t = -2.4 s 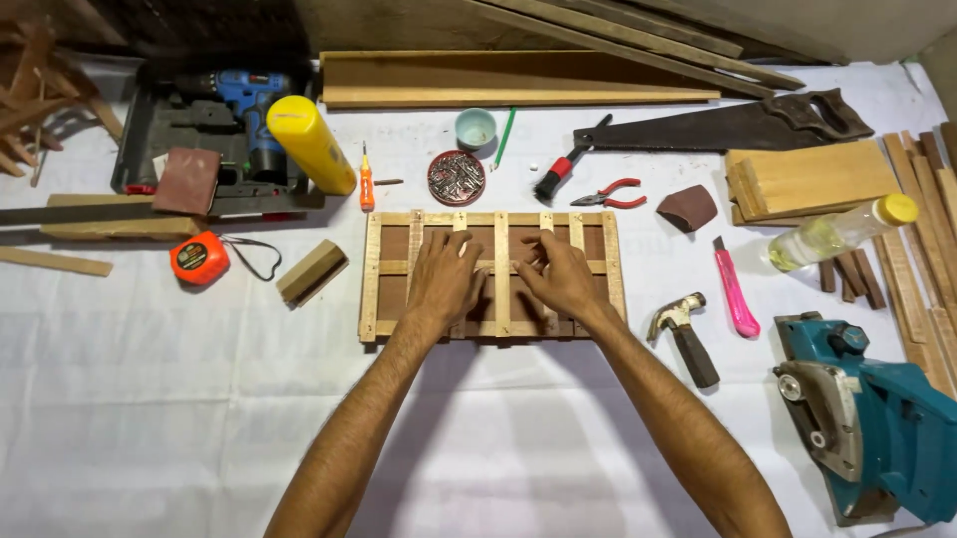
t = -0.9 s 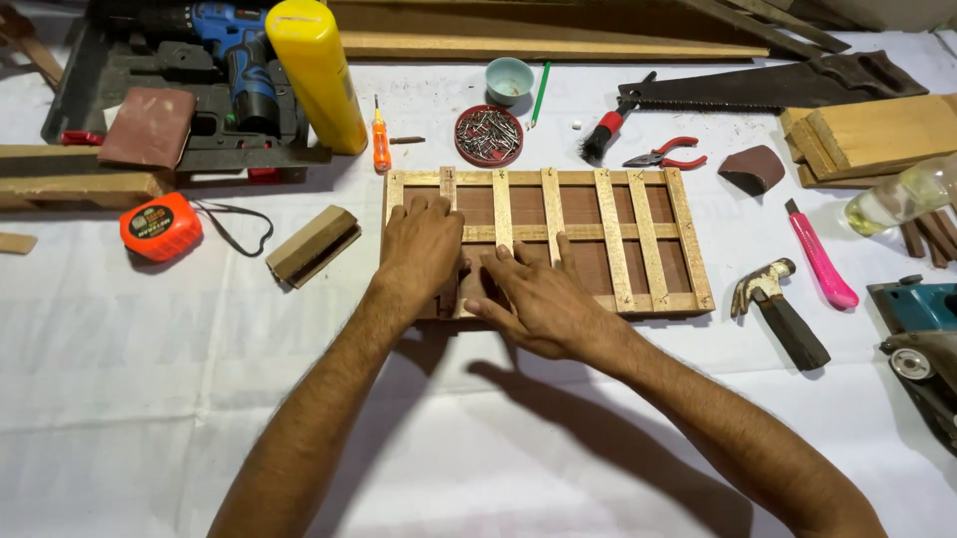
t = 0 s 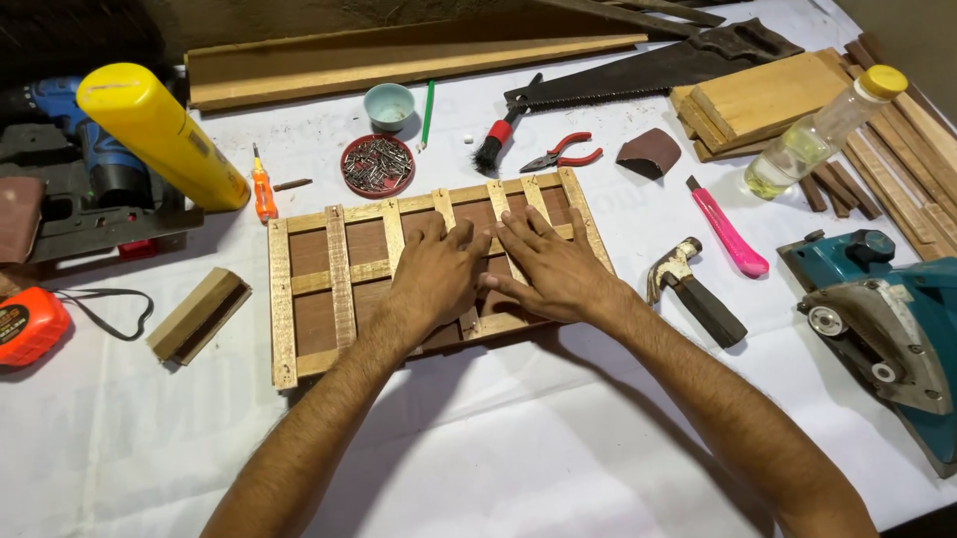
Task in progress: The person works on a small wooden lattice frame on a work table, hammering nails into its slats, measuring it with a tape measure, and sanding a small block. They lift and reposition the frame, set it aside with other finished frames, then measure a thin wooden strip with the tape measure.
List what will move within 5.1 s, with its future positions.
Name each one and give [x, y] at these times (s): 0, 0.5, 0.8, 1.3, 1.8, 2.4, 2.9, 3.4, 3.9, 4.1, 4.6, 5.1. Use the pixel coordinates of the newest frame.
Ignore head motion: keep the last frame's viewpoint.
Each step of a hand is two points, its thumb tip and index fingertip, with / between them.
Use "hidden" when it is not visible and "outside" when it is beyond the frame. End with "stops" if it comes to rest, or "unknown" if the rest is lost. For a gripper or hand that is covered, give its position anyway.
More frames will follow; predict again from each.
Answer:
pink utility knife: [727, 230] [727, 230] [727, 230] [727, 230] [720, 205] [641, 164] [493, 223] [481, 220] [488, 234] [480, 212] [489, 243] [479, 217]
left hand: [487, 286]/[483, 231] [470, 282]/[466, 247] [465, 303]/[464, 272] [553, 275]/[541, 270] [656, 247]/[648, 229] [539, 240]/[530, 203] [470, 292]/[432, 214] [475, 291]/[418, 214] stops
right hand: [492, 285]/[499, 227] [492, 317]/[509, 249] [498, 328]/[514, 259] [591, 278]/[592, 248] [711, 232]/[727, 197] [652, 179]/[642, 192] [488, 232]/[483, 218] [479, 230]/[476, 213] [484, 248]/[481, 230] [477, 223]/[473, 206] [482, 253]/[482, 235] [475, 228]/[474, 209]

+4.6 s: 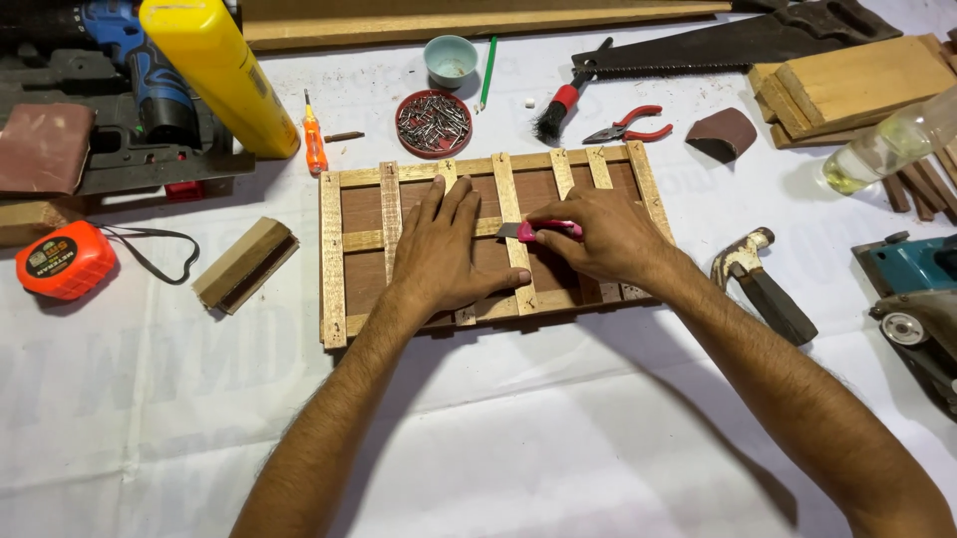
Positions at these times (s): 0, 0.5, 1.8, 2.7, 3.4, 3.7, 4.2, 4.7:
pink utility knife: [544, 230] [534, 201] [759, 210] [787, 190] [781, 215] [782, 231] stops
left hand: [524, 278]/[471, 193] [523, 275]/[474, 192] [731, 259]/[719, 195] [753, 216]/[771, 173] [754, 236]/[753, 206] [690, 218]/[685, 202] [516, 225]/[538, 172] [534, 225]/[544, 185]
right hand: [536, 240]/[535, 221] [529, 213]/[528, 193] [760, 218]/[737, 200] [781, 190]/[773, 162] [775, 227]/[778, 198] [719, 217]/[724, 196] [653, 234]/[666, 218] [657, 228]/[672, 211]

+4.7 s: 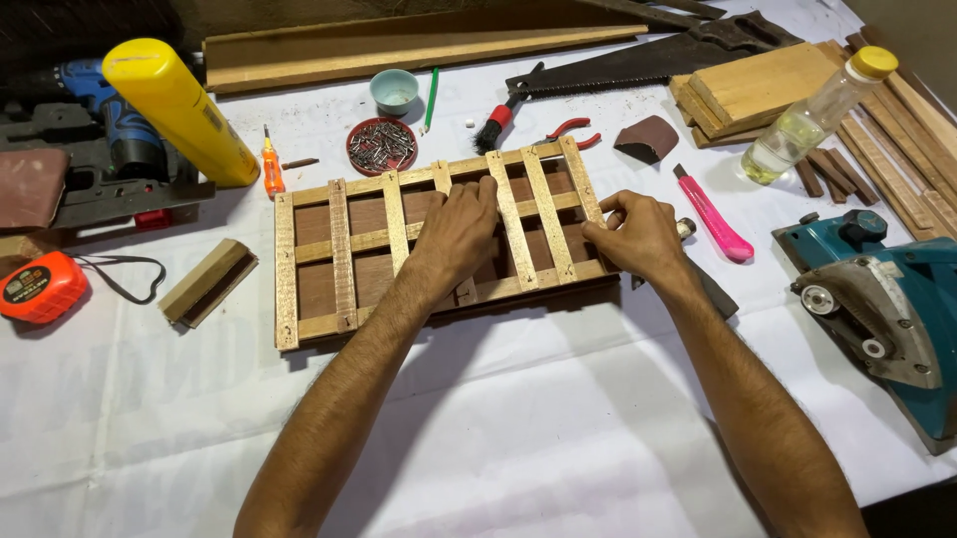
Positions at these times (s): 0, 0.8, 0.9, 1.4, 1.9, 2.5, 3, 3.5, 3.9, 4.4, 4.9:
wooden lattice frame: [443, 241] [434, 242] [434, 242] [429, 241] [423, 241] [415, 243] stops
claw hammer: [703, 278] [703, 278] [703, 278] [703, 278] [703, 278] [703, 278] [703, 278] [660, 262] [699, 171] [386, 135] [257, 169]
left hand: [481, 234]/[486, 197] [297, 238]/[270, 218] [291, 247]/[258, 232] [283, 239]/[269, 244] [285, 240]/[264, 236] [304, 233]/[272, 211] [585, 217]/[566, 196] [648, 256]/[630, 232] [657, 195]/[654, 157] [353, 178]/[351, 174] [271, 253]/[258, 235]
right hand: [593, 227]/[607, 211] [382, 253]/[384, 215] [373, 257]/[370, 221] [366, 255]/[367, 237] [363, 254]/[369, 238] [375, 249]/[378, 228] [612, 213]/[626, 175] [667, 289]/[694, 258] [697, 186]/[718, 168] [347, 115]/[347, 93] [215, 166]/[234, 146]

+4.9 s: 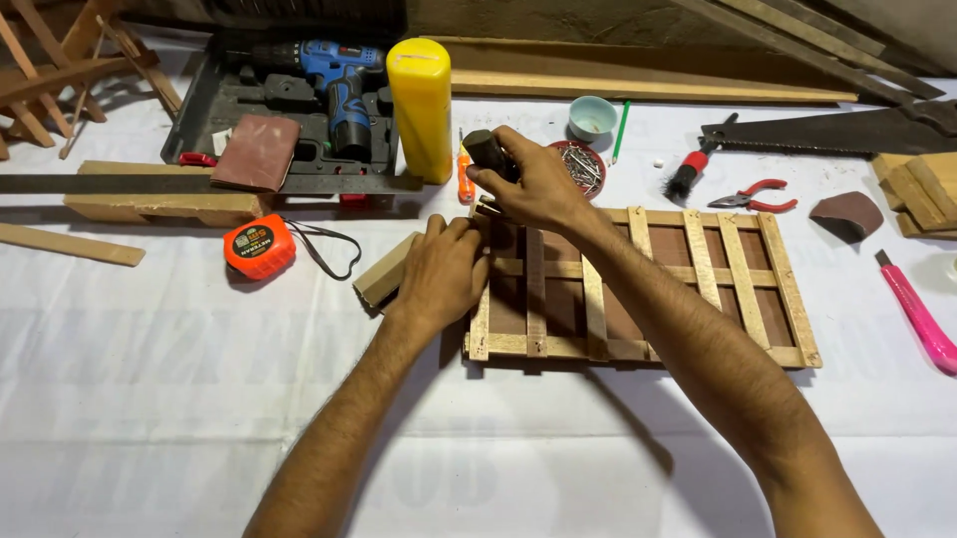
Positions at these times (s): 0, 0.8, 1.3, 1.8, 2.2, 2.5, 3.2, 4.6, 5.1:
claw hammer: [490, 179] [482, 172] [502, 173] [510, 182] [565, 201] [664, 219] [834, 284] [594, 213] [581, 218]
left hand: [483, 262]/[473, 242] [472, 262]/[469, 248] [495, 268]/[477, 247] [494, 276]/[479, 248] [502, 257]/[487, 238] [595, 246]/[592, 231] [791, 231]/[793, 236] [509, 189]/[507, 187] [507, 191]/[507, 188]
right hand: [472, 172]/[485, 155] [464, 158]/[489, 146] [469, 119]/[485, 143] [493, 136]/[503, 157] [542, 124]/[564, 150] [670, 116]/[694, 160] outside/[901, 249] [604, 219]/[596, 245] [593, 222]/[585, 247]

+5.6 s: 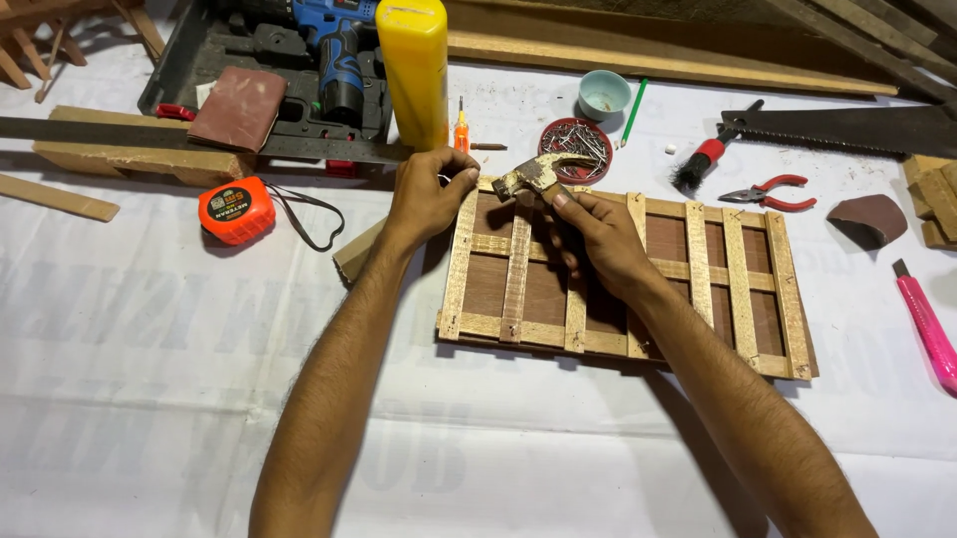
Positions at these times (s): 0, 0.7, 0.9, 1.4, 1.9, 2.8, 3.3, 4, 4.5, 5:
claw hammer: [546, 194] [551, 184] [546, 146] [505, 161] [518, 146] [516, 151] [518, 145] [515, 166] [761, 203] outside
left hand: [474, 173]/[475, 171] [475, 173]/[471, 173] [473, 172]/[467, 170] [464, 172]/[464, 170] [469, 175]/[464, 174] [464, 174]/[454, 165] [454, 176]/[446, 162] [460, 175]/[451, 161] [649, 216]/[671, 187] [881, 359]/[870, 344]
right hand: [559, 196]/[552, 224] [559, 193]/[552, 213] [547, 164]/[552, 151] [510, 177]/[514, 165] [515, 175]/[522, 166] [519, 168]/[524, 157] [518, 166]/[523, 156] [516, 179]/[521, 163] [780, 220]/[781, 196] outside

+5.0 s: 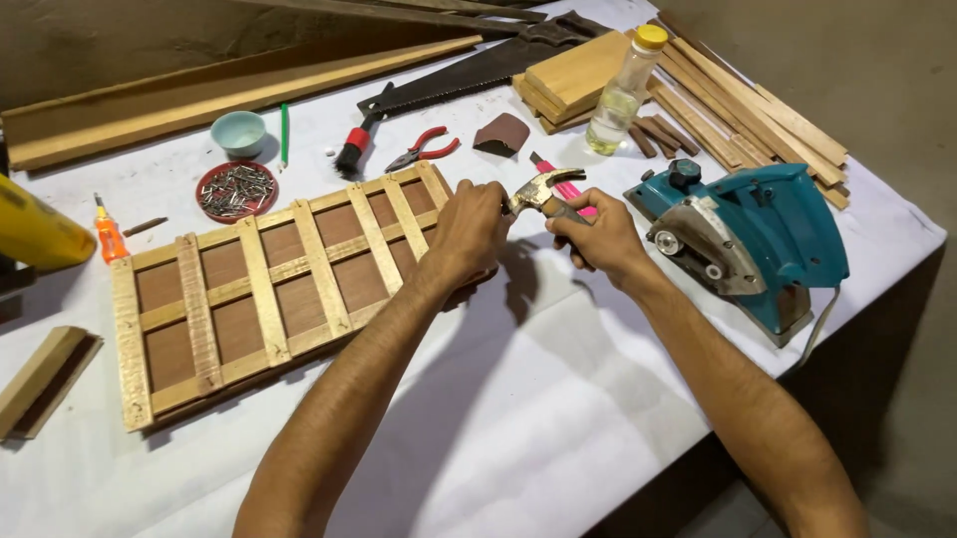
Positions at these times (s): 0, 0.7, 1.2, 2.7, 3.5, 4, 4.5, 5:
claw hammer: [559, 211] [564, 252] stops
curled brown sandpaper piece: [501, 134] [501, 134] [495, 141] [343, 169] [324, 181] [306, 185] [282, 201] [256, 283]
left hand: [508, 218]/[498, 213] [503, 188]/[488, 165] [475, 159]/[461, 142] [323, 195]/[324, 198] [293, 185]/[281, 155] [277, 200]/[270, 172] [227, 221]/[239, 195] [227, 307]/[230, 277]
right hand: [551, 223]/[565, 213] [532, 175]/[545, 169] [503, 151]/[508, 142] [342, 153]/[337, 149] [343, 174]/[330, 171] [311, 181]/[299, 163] [300, 205]/[278, 185] [287, 281]/[240, 284]

